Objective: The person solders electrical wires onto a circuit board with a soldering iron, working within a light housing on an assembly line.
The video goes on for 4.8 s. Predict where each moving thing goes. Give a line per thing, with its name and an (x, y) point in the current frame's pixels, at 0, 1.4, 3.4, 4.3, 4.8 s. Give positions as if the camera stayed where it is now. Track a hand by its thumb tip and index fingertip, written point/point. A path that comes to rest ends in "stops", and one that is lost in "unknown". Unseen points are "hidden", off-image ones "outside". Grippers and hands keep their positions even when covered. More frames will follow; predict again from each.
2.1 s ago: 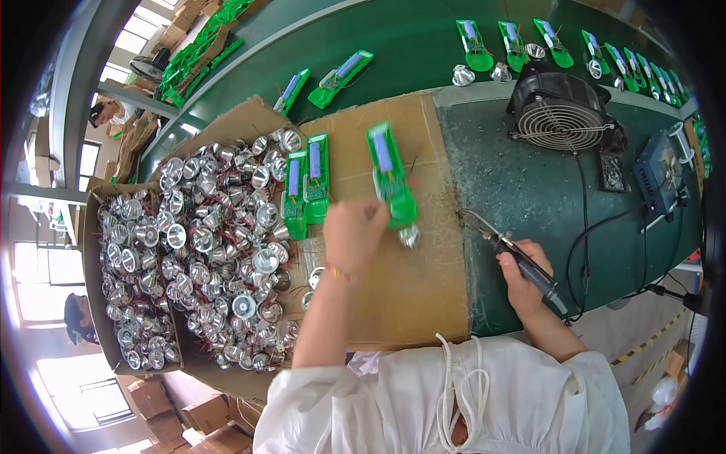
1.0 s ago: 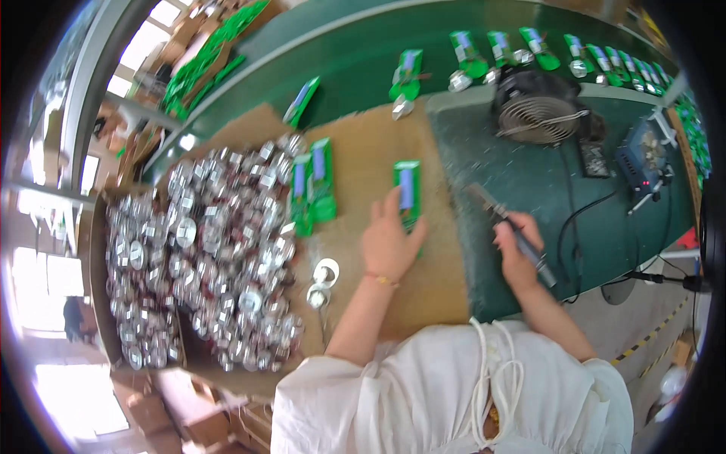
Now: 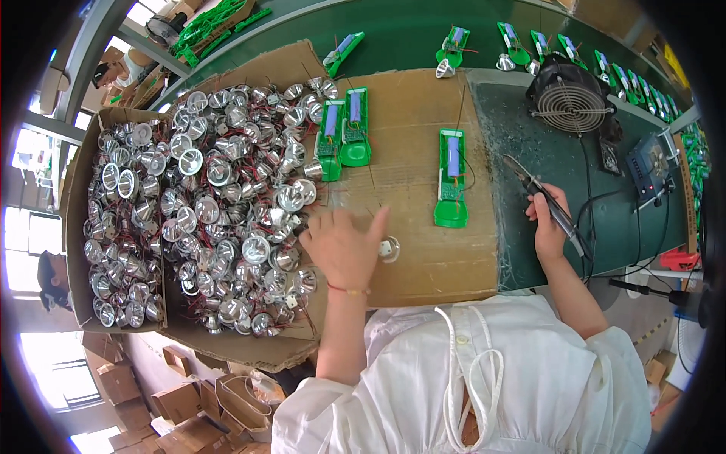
soldering iron: (556, 211) (532, 238) (533, 230) (530, 234) (535, 237)
left hand: (381, 215)/(357, 220) (434, 207)/(426, 216) stops
right hand: (538, 192)/(537, 183) (506, 230)/(509, 223) (514, 221)/(514, 218) (510, 224)/(513, 221) (511, 231)/(515, 219)

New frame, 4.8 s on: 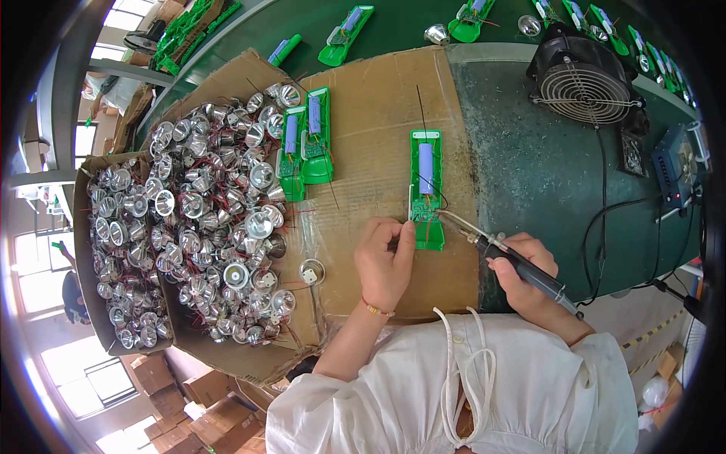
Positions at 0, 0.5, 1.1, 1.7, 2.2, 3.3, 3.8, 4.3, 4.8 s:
soldering iron: (523, 268) (511, 268) (510, 269) (512, 276) (511, 276) (553, 244) (547, 233) (543, 242) (536, 251)
green light housing with battery: (346, 35) (346, 35) (346, 35) (346, 35) (346, 35) (398, 3) (395, 109) (393, 198) (393, 198)
right hand: (495, 260)/(502, 243) (480, 255)/(488, 240) (482, 256)/(490, 240) (480, 257)/(491, 244) (478, 256)/(489, 240) (530, 226)/(539, 221) (522, 218)/(528, 213) (517, 225)/(522, 218) (508, 235)/(512, 227)

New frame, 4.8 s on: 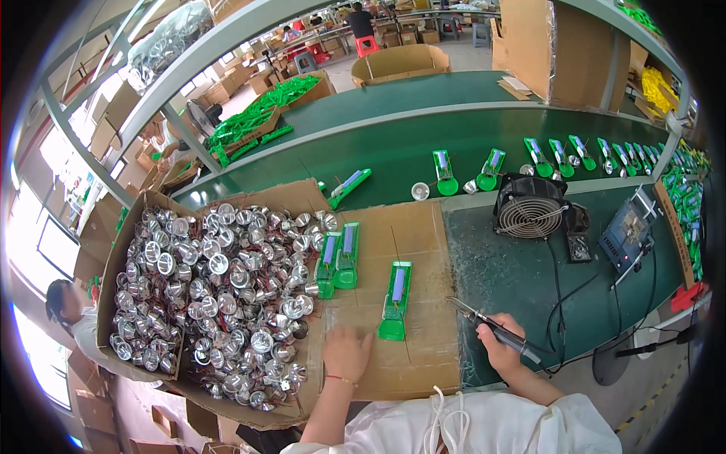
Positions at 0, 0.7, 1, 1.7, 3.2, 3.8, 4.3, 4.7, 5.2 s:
soldering iron: (504, 335) (500, 326) (484, 333) (474, 341) (476, 332) (479, 329) (499, 329) (509, 321) (505, 324)
green light housing with battery: (396, 300) (396, 300) (396, 300) (396, 300) (396, 300) (396, 300) (408, 298) (427, 199) (444, 170)
green light housing with battery: (348, 187) (348, 187) (348, 187) (348, 187) (348, 187) (348, 187) (348, 187) (348, 187) (387, 182)
silver reflector with wires: hidden hidden (385, 335) hidden (393, 335) (393, 333) (401, 336) (420, 236) (430, 189)
left hand: (365, 335)/(357, 333) (385, 319)/(383, 318) (394, 323)/(393, 325) (397, 331)/(394, 335) (402, 328)/(397, 335) (401, 327)/(396, 333) (394, 331)/(390, 333) (413, 223)/(407, 229) (379, 202)/(377, 176)
right hand: (481, 326)/(484, 321) (479, 317)/(483, 308) (459, 330)/(465, 324) (448, 337)/(456, 333) (449, 329)/(455, 326) (454, 324)/(460, 322) (479, 323)/(483, 323) (488, 312)/(492, 312) (480, 316)/(485, 316)

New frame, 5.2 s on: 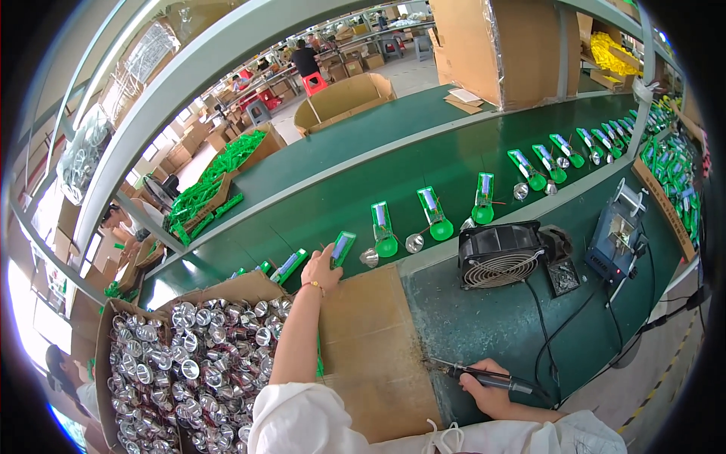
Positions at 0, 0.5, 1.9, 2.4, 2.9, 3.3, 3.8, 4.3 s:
soldering iron: (490, 378) (496, 371) (485, 392) (484, 397) (459, 408) (450, 398) (451, 397) (459, 398)
green light housing with battery: (338, 254) (365, 376) stops
silver reflector with wires: hidden hidden (366, 431) (366, 424) (367, 425) (369, 418) stops
left hand: (339, 270)/(331, 243) (331, 400)/(288, 383) (371, 402)/(362, 394) (362, 403)/(356, 395) (365, 400)/(367, 401) (365, 391)/(363, 394) (366, 390)/(363, 394) (359, 391)/(357, 390)
right hand: (462, 375)/(467, 374) (467, 368)/(472, 367) (463, 390)/(468, 388) (458, 397)/(463, 390) (433, 408)/(436, 397) (422, 399)/(429, 392) (424, 394)/(430, 389) (434, 395)/(440, 389)

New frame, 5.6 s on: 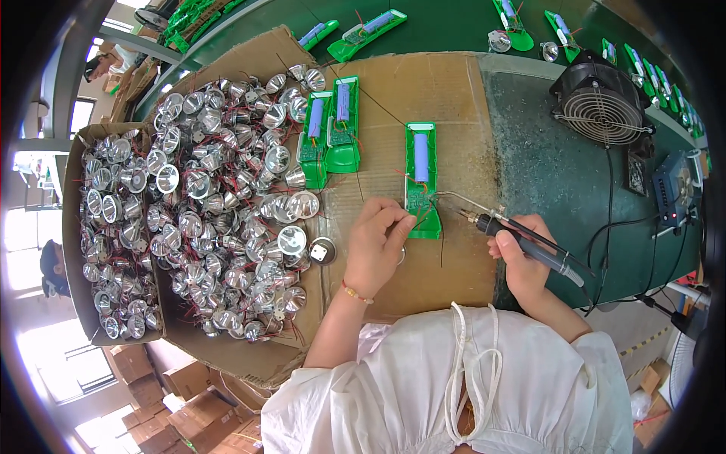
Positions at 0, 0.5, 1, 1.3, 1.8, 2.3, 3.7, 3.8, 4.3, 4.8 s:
soldering iron: (528, 244) (531, 248) (517, 245) (513, 244) (539, 243) (553, 237) (553, 255) (556, 257) (529, 263) (529, 261)
green light housing with battery: (422, 180) (422, 180) (422, 180) (422, 180) (422, 180) (462, 46) (519, 19) stops
silver reflector with wires: (398, 254) hidden hidden hidden hidden (445, 102) (497, 36) stops
silver reflector with wires: hidden hidden hidden hidden hidden hidden hidden (320, 204) (351, 225) (382, 245)
left hand: (410, 218)/(407, 217) (411, 227)/(406, 219) (406, 213)/(402, 217) (407, 212)/(402, 216) (403, 211)/(398, 216) (439, 68)/(427, 72) (321, 184)/(314, 180) (316, 192)/(317, 192) (423, 230)/(418, 232) (426, 229)/(419, 236)
right hand: (499, 230)/(506, 226) (502, 233)/(508, 228) (485, 233)/(493, 227) (480, 232)/(488, 226) (514, 231)/(521, 227) (533, 222)/(540, 221) (538, 240)/(541, 234) (536, 242)/(540, 236) (496, 251)/(505, 246) (500, 248)/(506, 245)

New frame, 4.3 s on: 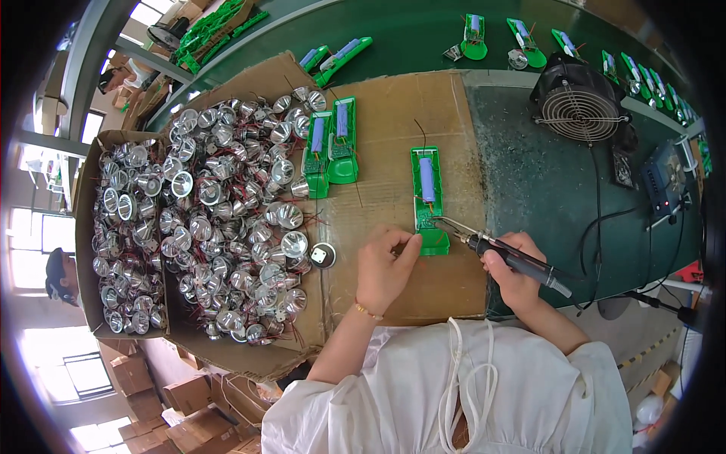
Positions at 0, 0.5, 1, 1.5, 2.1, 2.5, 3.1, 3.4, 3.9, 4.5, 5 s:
soldering iron: (518, 261) (518, 260) (531, 263) (532, 265) (521, 269) (518, 270) (525, 267) (533, 261) (551, 254) (548, 244) (547, 237)
green light housing with battery: (429, 201) (429, 201) (429, 201) (429, 201) (429, 201) (429, 201) (429, 201) (429, 201) (447, 98) (452, 46) (452, 46)
green light housing with battery: (343, 60) (343, 60) (343, 60) (343, 60) (343, 60) (343, 60) (343, 60) (343, 60) (343, 60) (395, 45) (424, 206)
silver reflector with wires: (349, 230) (377, 249) (405, 267) (407, 260) (418, 273) (422, 276) (422, 277) (422, 273) (447, 158) (444, 80) (444, 80)
left hand: (416, 235)/(412, 238) (419, 235)/(413, 242) (409, 237)/(407, 236) (424, 252)/(412, 238) (423, 243)/(416, 246) (429, 243)/(420, 250) (426, 244)/(418, 251) (426, 240)/(417, 246) (434, 127)/(427, 137) (391, 68)/(383, 38) (423, 212)/(386, 181)
right hand: (486, 251)/(494, 247) (490, 248)/(496, 246) (504, 250)/(510, 246) (503, 252)/(509, 250) (493, 259)/(501, 254) (486, 260)/(492, 253) (500, 256)/(506, 252) (508, 246)/(514, 245) (526, 236)/(534, 236) (525, 230)/(532, 228) (530, 223)/(533, 223)

